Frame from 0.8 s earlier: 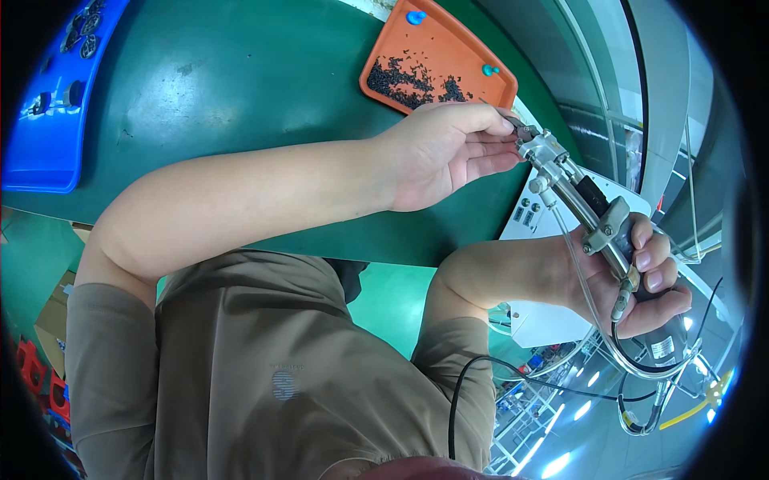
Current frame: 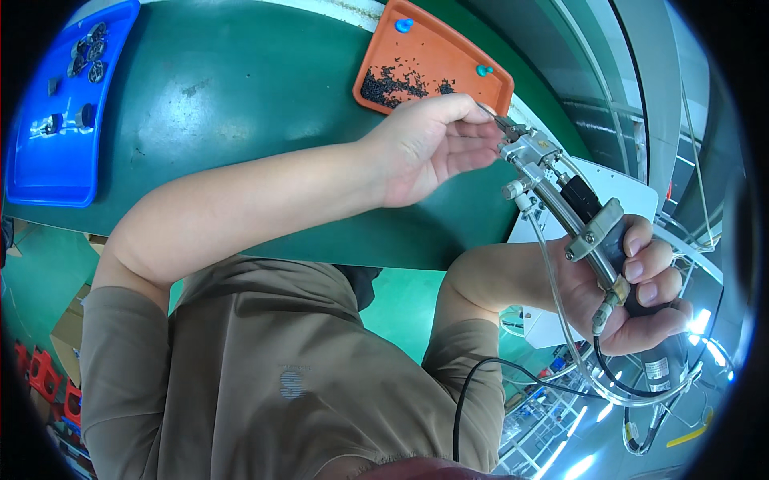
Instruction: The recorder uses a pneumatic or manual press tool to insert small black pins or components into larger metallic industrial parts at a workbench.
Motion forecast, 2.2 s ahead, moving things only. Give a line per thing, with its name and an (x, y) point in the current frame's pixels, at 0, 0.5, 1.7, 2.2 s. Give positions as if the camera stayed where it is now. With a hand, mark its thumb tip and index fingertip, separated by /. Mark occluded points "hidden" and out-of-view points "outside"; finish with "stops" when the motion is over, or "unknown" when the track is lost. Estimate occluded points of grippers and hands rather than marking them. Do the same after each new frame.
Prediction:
pneumatic screwdriver tool with hoses: (589, 224) (587, 235) (521, 208) (476, 213)
small round metal part: hidden (339, 158) (351, 160) (357, 161)
left hand: (479, 110)/(490, 116) (425, 70)/(431, 64) (330, 169)/(340, 159) (334, 171)/(344, 159)
right hand: (673, 342)/(686, 313) (681, 315)/(686, 305) (639, 307)/(677, 248) (587, 319)/(624, 277)

